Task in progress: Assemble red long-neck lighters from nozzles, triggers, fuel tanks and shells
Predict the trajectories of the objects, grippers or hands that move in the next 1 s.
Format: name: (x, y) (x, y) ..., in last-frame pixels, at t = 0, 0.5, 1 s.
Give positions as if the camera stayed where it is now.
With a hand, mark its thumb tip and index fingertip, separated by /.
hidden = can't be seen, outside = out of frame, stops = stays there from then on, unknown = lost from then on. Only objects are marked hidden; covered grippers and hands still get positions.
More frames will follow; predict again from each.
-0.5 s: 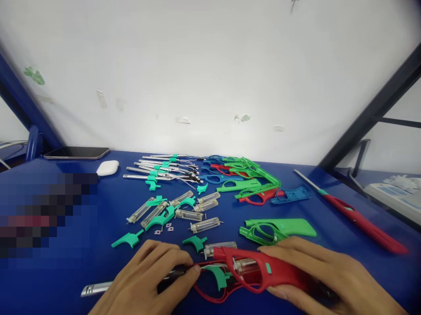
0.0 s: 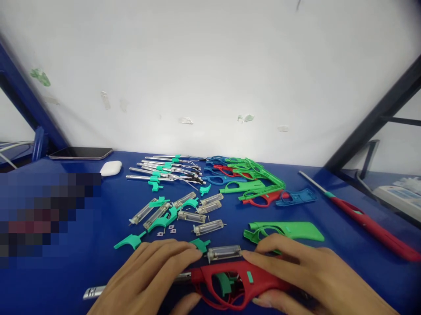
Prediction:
red lighter shell cover: (251, 279) (242, 282) (240, 279)
right hand: (262, 296)/(240, 262) (236, 277)/(229, 252) (247, 287)/(233, 270)

